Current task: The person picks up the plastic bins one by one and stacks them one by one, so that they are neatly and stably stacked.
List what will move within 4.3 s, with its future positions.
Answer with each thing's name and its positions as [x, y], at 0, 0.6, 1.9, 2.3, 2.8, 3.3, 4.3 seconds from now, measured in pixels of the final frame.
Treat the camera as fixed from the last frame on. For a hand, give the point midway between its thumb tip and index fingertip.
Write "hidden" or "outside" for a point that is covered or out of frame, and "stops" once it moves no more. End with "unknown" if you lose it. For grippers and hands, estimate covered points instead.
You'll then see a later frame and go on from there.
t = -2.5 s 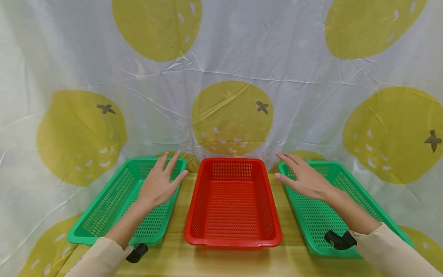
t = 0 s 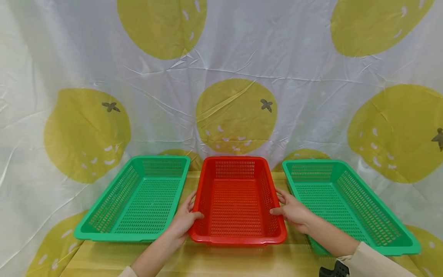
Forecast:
red plastic basket: [237, 202] [237, 197] [221, 176] [206, 173] [186, 171] [169, 171] [144, 183]
left hand: [195, 203] [195, 198] [174, 174] [158, 170] [139, 168] [120, 167] [96, 180]
right hand: [267, 200] [269, 194] [254, 171] [241, 166] [220, 164] [198, 165] [173, 177]

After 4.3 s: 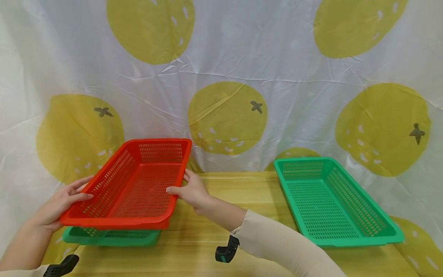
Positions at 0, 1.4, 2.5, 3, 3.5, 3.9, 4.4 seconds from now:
red plastic basket: [137, 185] [113, 192] [128, 207] [134, 207] [155, 200] [171, 195] [188, 198]
green plastic basket: [116, 235] [116, 235] [116, 235] [141, 246] [151, 242] [168, 239] [189, 243]
right hand: [166, 180] [144, 191] [160, 203] [165, 206] [187, 199] [204, 194] [222, 195]

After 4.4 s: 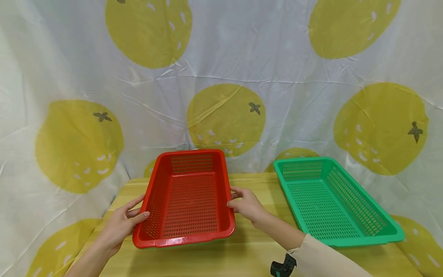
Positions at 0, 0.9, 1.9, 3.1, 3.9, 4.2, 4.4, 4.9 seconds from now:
red plastic basket: [188, 199] [217, 202] [225, 201] stops
green plastic basket: [190, 244] [216, 247] [225, 242] [220, 239] stops
left hand: [142, 204] [174, 206] [184, 204] [216, 177] [265, 181] [278, 183] [284, 185] [293, 193]
right hand: [222, 196] [251, 202] [259, 198] [286, 174] [322, 167] [332, 167] [337, 169] [347, 177]

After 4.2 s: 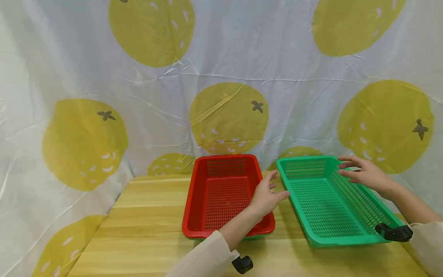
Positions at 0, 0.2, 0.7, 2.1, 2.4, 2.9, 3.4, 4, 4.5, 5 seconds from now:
green plastic basket: [329, 201] [329, 201] [329, 201] [334, 199] [334, 191] [319, 179] [307, 175] [288, 173] [273, 171] [263, 172]
left hand: [281, 182] [286, 184] [295, 192] [297, 202] [295, 192] [276, 176] [261, 172] [239, 168] [223, 166] [212, 169]
right hand: [335, 165] [340, 168] [350, 176] [368, 188] [368, 181] [355, 171] [343, 167] [325, 162] [307, 160] [296, 161]

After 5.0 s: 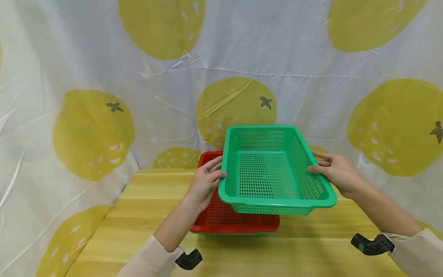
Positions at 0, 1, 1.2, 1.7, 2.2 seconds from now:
green plastic basket: [270, 170] [241, 175] [240, 175] [239, 180] [238, 186]
left hand: [219, 165] [191, 174] [190, 176] [191, 182] [193, 186]
right hand: [304, 160] [275, 165] [275, 165] [270, 171] [268, 177]

